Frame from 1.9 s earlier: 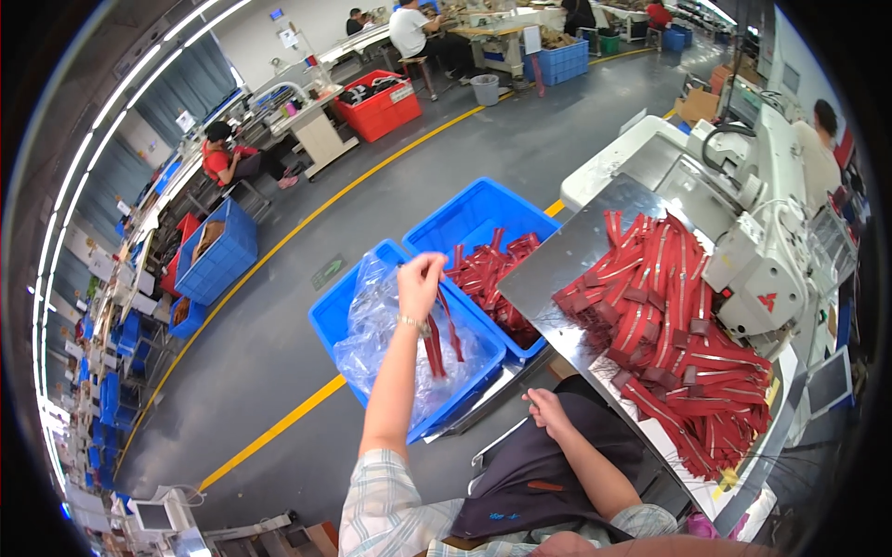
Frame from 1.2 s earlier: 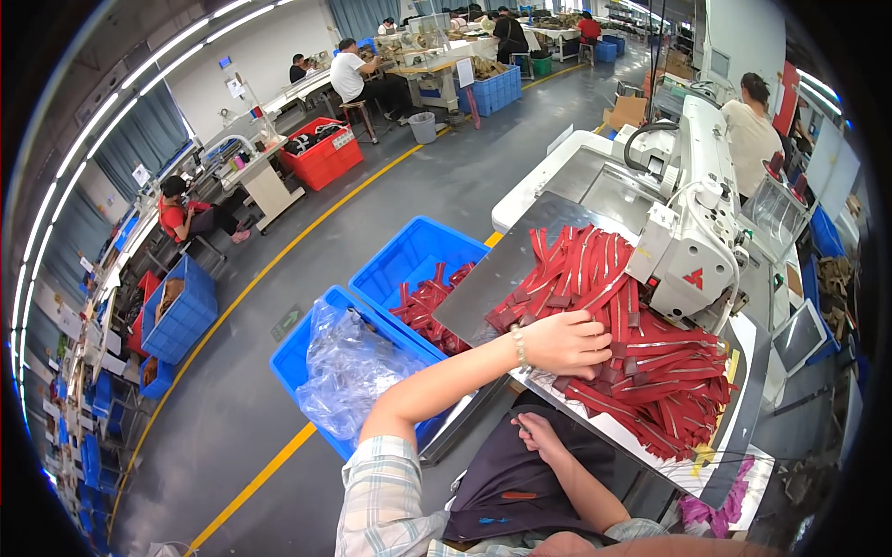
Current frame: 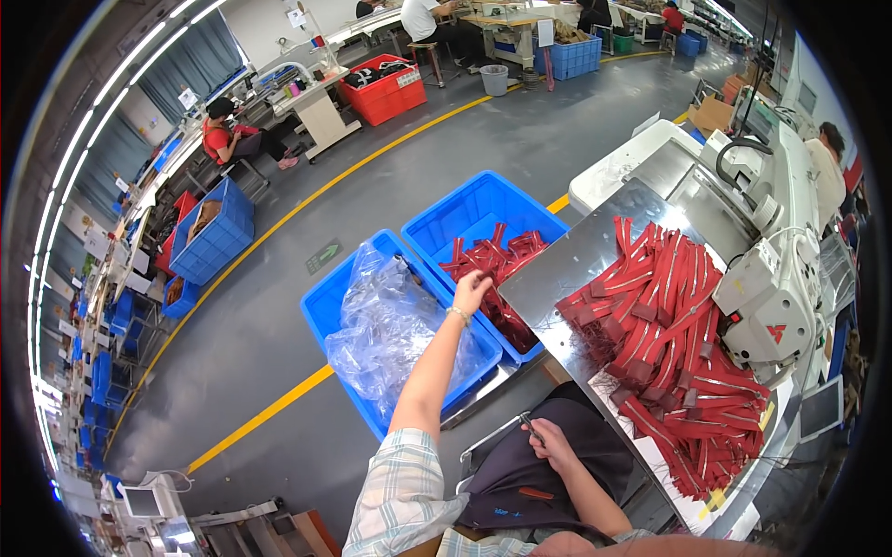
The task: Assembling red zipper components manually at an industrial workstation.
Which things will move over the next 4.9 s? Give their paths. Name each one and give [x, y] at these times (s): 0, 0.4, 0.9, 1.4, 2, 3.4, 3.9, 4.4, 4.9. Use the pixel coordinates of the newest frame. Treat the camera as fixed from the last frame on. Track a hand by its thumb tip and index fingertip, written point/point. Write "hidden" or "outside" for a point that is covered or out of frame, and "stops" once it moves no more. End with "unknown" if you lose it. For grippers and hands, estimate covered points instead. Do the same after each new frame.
thread snips: hidden [521, 428] [503, 421] [460, 405] [454, 409] [509, 418] [513, 409] [475, 382] [465, 376]
bunch of red zippers: [488, 288] [450, 260] [422, 407] [425, 422] [425, 425] [491, 350] [448, 351] [432, 384] [433, 392]
left hand: [490, 280]/[486, 272] [442, 254]/[451, 251] [423, 388]/[425, 390] [427, 408]/[430, 408] [427, 412]/[431, 419] [491, 345]/[498, 351] [453, 340]/[454, 337] [434, 380]/[433, 389] [438, 389]/[438, 391]

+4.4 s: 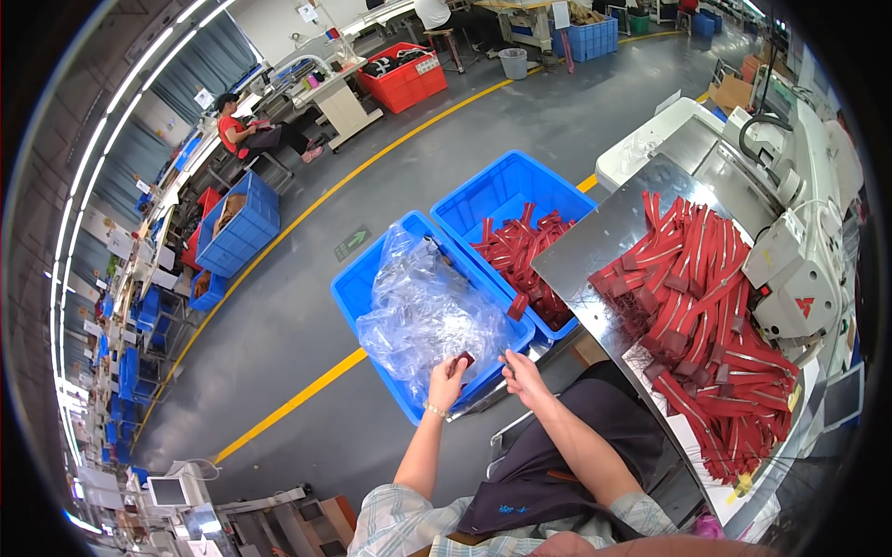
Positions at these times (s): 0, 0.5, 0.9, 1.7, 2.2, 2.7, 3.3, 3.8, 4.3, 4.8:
thread snips: [505, 361] [494, 355] [513, 366] [591, 385] [568, 389] [525, 357] [495, 345] [524, 369] [563, 384] [568, 388]
bunch of red zippers: [461, 363] [462, 372] [447, 369] [503, 325] [496, 260] [467, 356] [463, 370] [452, 369] [613, 162] hidden
left hand: [464, 359]/[463, 368] [467, 368]/[468, 371] [445, 336]/[445, 337] [557, 289]/[556, 291] [497, 251]/[499, 249] [465, 319]/[471, 319] [475, 357]/[475, 352] [447, 337]/[440, 336] [635, 201]/[657, 178] [528, 201]/[539, 195]
right hand: [510, 351]/[501, 360] [497, 345]/[492, 356] [516, 360]/[513, 371] [583, 385]/[583, 401] [559, 391]/[561, 407] [532, 352]/[525, 366] [496, 336]/[496, 351] [527, 362]/[524, 375] [567, 375]/[560, 388] [573, 380]/[564, 392]

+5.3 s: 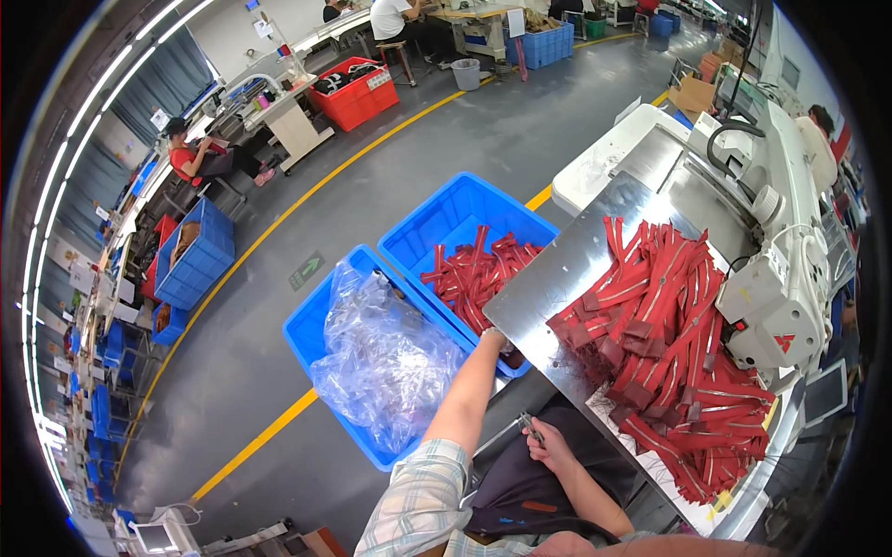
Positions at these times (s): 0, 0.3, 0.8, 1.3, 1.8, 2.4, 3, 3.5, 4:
thread snips: [531, 427] [527, 431] [518, 432] [490, 434] [446, 418] [468, 423] [500, 397] [469, 390] [462, 394]
bunch of red zippers: hidden hidden [459, 330] [423, 457] [434, 445] [423, 431] [448, 380] [410, 424] [416, 429]
left hand: [503, 341]/[506, 332] [505, 327]/[502, 319] [466, 316]/[463, 296] [416, 414]/[413, 418] [425, 426]/[433, 433] [428, 385]/[417, 383] [442, 365]/[450, 367] [401, 417]/[410, 420] [402, 420]/[409, 417]
right hand: [534, 421]/[525, 433] [533, 423]/[523, 436] [525, 425]/[513, 438] [497, 429]/[491, 441] [449, 412]/[446, 423] [471, 418]/[469, 428] [505, 394]/[497, 405] [473, 381]/[469, 394] [462, 389]/[462, 401]

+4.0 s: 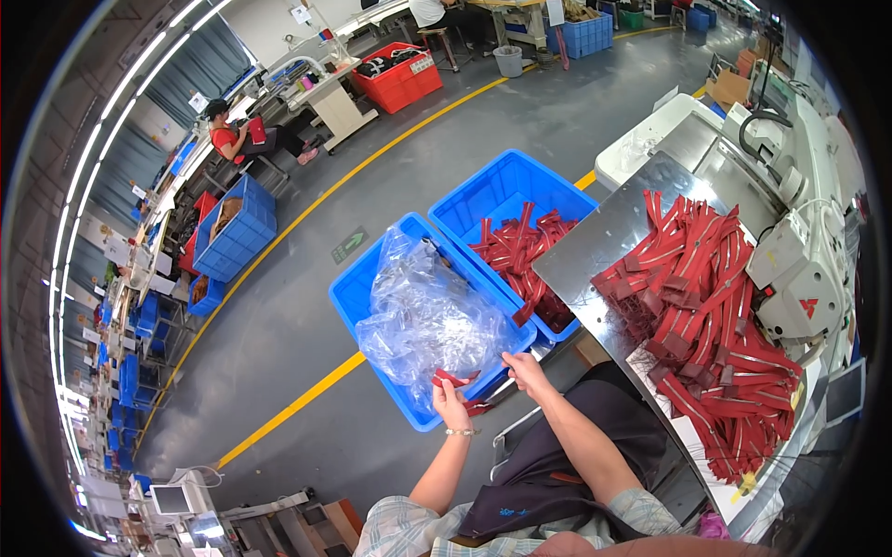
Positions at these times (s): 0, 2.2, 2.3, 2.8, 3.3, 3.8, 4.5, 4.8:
thread snips: [505, 358] hidden hidden [577, 406] [573, 409] [567, 409] [521, 386] [513, 391]
bunch of red zippers: [457, 389] [676, 280] [674, 281] hidden hidden hidden hidden hidden
bunch of red zippers: hidden hidden hidden hidden hidden [509, 288] [452, 412] [450, 411]
left hand: [445, 379]/[451, 377] [685, 350]/[715, 347] [676, 353]/[707, 353] [526, 266]/[527, 262] [550, 314]/[551, 306] [514, 294]/[502, 298] [486, 414]/[490, 411] [487, 411]/[487, 412]
right hand: [505, 352]/[504, 365] [589, 398]/[581, 408] [588, 398]/[581, 408] [583, 400]/[575, 410] [580, 404]/[571, 413] [575, 404]/[565, 414] [527, 378]/[523, 389] [519, 388]/[518, 399]

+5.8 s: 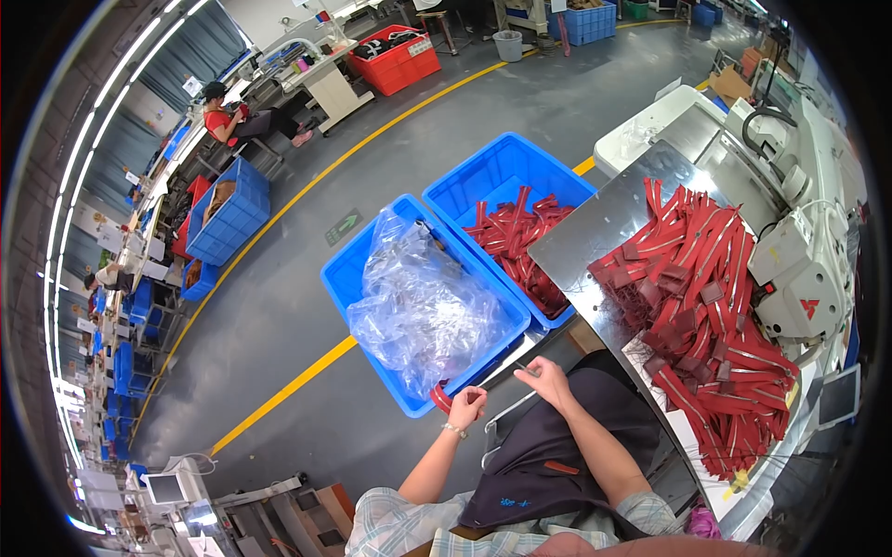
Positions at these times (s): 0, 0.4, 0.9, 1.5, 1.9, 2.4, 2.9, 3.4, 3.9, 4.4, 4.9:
thread snips: [523, 368] [556, 362] [595, 386] [582, 385] [565, 383] [554, 348] [512, 362] [489, 359] [491, 368] [482, 363] [486, 371]
bunch of red zippers: [443, 400] [453, 375] [510, 322] [541, 276] [503, 283] [479, 308] [464, 358] [453, 374] [451, 381] stops
left hand: [485, 394]/[486, 393] [490, 336]/[495, 324] [563, 313]/[568, 306] [543, 273]/[545, 265] [510, 287]/[512, 280] [482, 307]/[489, 296] [458, 343]/[459, 348] [448, 361]/[451, 361] [449, 385]/[452, 384] stops
right hand: [519, 373]/[532, 370] [552, 363]/[555, 378] [589, 389]/[586, 408] [577, 385]/[576, 406] [559, 383]/[558, 403] [549, 352]/[536, 363] [519, 361]/[508, 369] [493, 351]/[483, 361] [496, 365]/[490, 375] [485, 360]/[482, 371] [488, 364]/[485, 375]

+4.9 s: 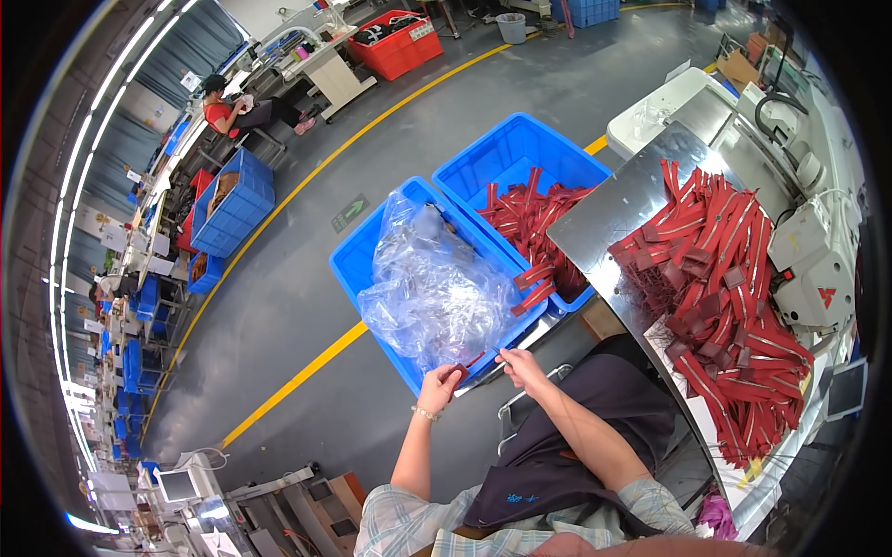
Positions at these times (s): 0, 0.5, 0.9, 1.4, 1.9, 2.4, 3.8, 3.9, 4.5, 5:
thread snips: [500, 356] [499, 355] [493, 350] [496, 351] [495, 351] [516, 349] [606, 372] [608, 370] [613, 370] [577, 369]
bunch of red zippers: [466, 369] [465, 368] [466, 368] [465, 369] [464, 369] [438, 367] hidden hidden hidden hidden
red zipper: hidden hidden hidden hidden hidden hidden hidden hidden [546, 225] [474, 276]
left hand: [460, 373]/[462, 373] [460, 372]/[463, 371] [462, 373]/[464, 370] [459, 374]/[461, 370] [459, 374]/[462, 372] [416, 344]/[423, 348] [572, 266]/[577, 259] [575, 267]/[579, 260] [549, 227]/[546, 221] [448, 244]/[456, 245]
right hand: [502, 350]/[499, 361] [502, 349]/[498, 360] [497, 345]/[494, 356] [498, 345]/[495, 357] [498, 346]/[493, 357] [512, 349]/[515, 357] [596, 379]/[602, 389] [597, 377]/[603, 387] [602, 376]/[609, 389] [572, 376]/[579, 387]

